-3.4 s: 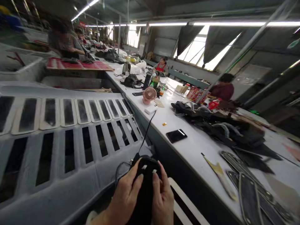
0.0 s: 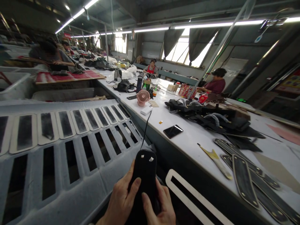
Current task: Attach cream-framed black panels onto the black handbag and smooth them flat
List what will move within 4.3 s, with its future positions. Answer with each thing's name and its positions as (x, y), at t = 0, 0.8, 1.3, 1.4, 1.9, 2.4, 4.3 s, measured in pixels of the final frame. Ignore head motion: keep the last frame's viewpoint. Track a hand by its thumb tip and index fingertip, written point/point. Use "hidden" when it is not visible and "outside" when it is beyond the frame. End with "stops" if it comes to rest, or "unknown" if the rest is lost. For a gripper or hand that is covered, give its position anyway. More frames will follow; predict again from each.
black handbag: (144, 184) (148, 188) (151, 185) (151, 185) (151, 184) (154, 190) (151, 215)
left hand: (137, 179)/(138, 162) (139, 176)/(143, 163) (148, 171)/(150, 165) (149, 170)/(152, 175) (148, 166)/(151, 156) (148, 161)/(157, 161) (153, 165)/(162, 166)
right hand: (147, 191)/(154, 177) (156, 186)/(157, 177) (160, 173)/(163, 165) (160, 174)/(163, 166) (162, 172)/(170, 162) (163, 175)/(165, 159) unknown

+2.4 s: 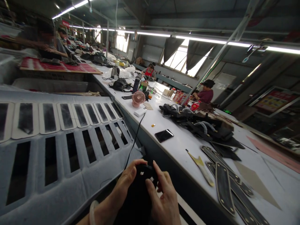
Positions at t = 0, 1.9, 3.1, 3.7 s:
black handbag: (138, 197) (132, 224) (141, 209) (142, 203)
left hand: (135, 165)/(145, 165) (141, 170)/(150, 170) (146, 178)/(150, 167) (145, 171)/(147, 165)

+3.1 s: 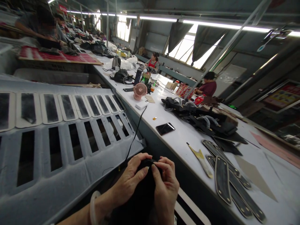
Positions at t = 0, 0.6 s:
left hand: (145, 168)/(150, 159) (145, 162)/(147, 156)

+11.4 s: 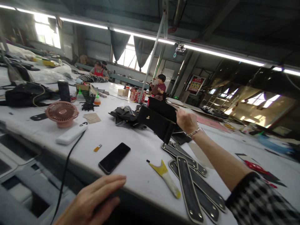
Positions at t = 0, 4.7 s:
black handbag with gray handle: (160, 119) outside
left hand: (116, 198)/(125, 183) outside
right hand: (177, 112)/(179, 114) outside

